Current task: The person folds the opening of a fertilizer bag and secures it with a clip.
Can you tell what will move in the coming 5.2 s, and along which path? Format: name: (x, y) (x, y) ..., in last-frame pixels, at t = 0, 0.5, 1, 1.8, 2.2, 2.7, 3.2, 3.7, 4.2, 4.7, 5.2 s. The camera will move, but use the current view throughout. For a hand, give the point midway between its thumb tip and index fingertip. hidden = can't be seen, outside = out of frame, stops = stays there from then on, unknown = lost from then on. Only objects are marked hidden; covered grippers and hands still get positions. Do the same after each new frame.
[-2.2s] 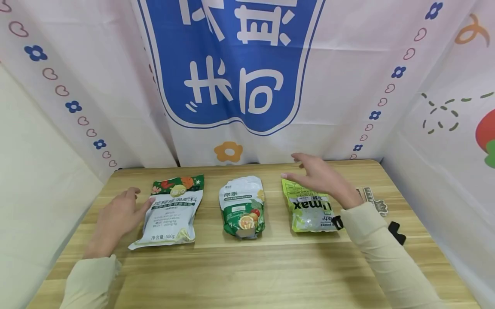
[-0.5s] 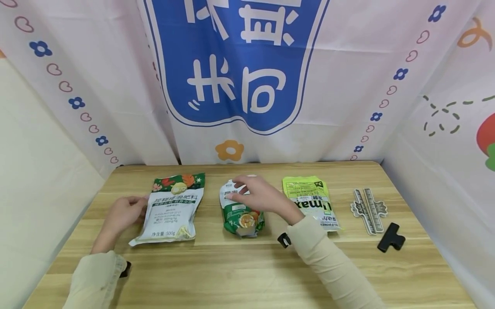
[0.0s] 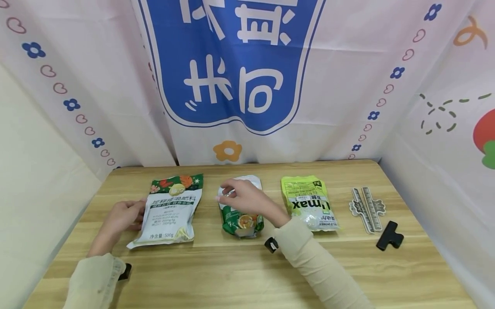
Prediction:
left hand: (138, 202) (141, 202) (140, 203) (142, 204) (145, 209) (148, 214) (150, 213) (146, 204) (145, 203) (146, 201) (149, 199)
right hand: (211, 193) (202, 198) (188, 202) (182, 212) (182, 212) (178, 212) (178, 216) (175, 216) (176, 212) (171, 211) (176, 208)

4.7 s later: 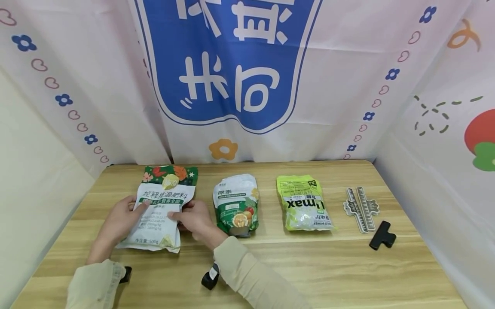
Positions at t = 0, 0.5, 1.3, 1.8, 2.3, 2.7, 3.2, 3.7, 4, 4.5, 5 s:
white fertilizer bag with green floral top: (159, 209) (164, 207) (174, 207) (189, 208) (206, 212) (221, 218) (238, 223) (246, 227) (247, 231) stops
left hand: (140, 199) (143, 197) (151, 198) (166, 200) (182, 203) (197, 210) (214, 217) (224, 224) (226, 227) stops
right hand: (165, 210) (170, 207) (181, 206) (198, 208) (215, 212) (231, 220) (248, 227) (257, 229) (259, 232) stops

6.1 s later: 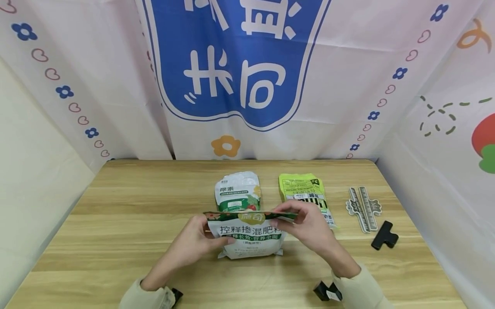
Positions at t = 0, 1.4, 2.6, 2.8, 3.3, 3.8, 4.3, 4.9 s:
left hand: (229, 232) (227, 222) (227, 221) (226, 222) (223, 209) (225, 206) (230, 218) (231, 227)
right hand: (264, 220) (265, 222) (268, 221) (268, 221) (268, 205) (265, 218) (264, 219) (262, 228)

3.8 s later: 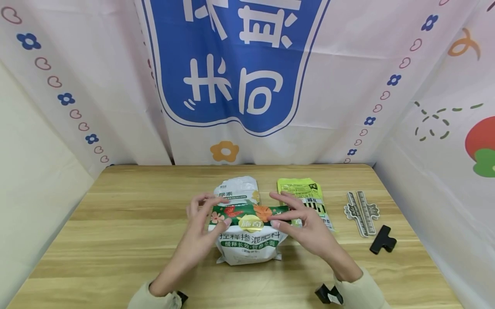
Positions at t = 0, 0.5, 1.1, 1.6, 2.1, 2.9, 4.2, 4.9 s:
left hand: (224, 210) (229, 222) (230, 231) (227, 233) (224, 232) stops
right hand: (264, 221) (262, 223) (261, 232) (263, 234) (264, 233) (265, 229) (293, 216) (328, 205)

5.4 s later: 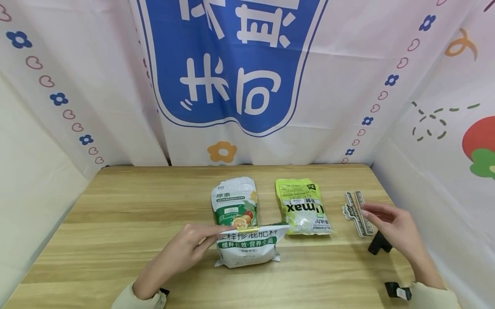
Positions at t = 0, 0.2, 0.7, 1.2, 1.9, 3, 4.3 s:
black plastic clip: (380, 243) (380, 243) (380, 243) (380, 243) (379, 241) (388, 235) (355, 206)
right hand: (354, 209) (362, 212) (376, 225) (377, 243) (374, 238) (380, 230) (347, 211)

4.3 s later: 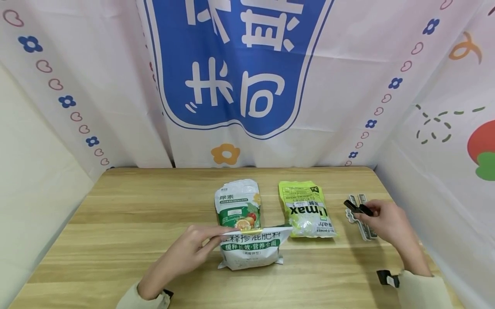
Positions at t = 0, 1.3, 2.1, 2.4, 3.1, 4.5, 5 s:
black plastic clip: (359, 209) (316, 201) (297, 206) (293, 209) (278, 217) (262, 229) (256, 231)
right hand: (351, 213) (311, 204) (293, 210) (290, 213) (270, 221) (252, 236) (245, 236)

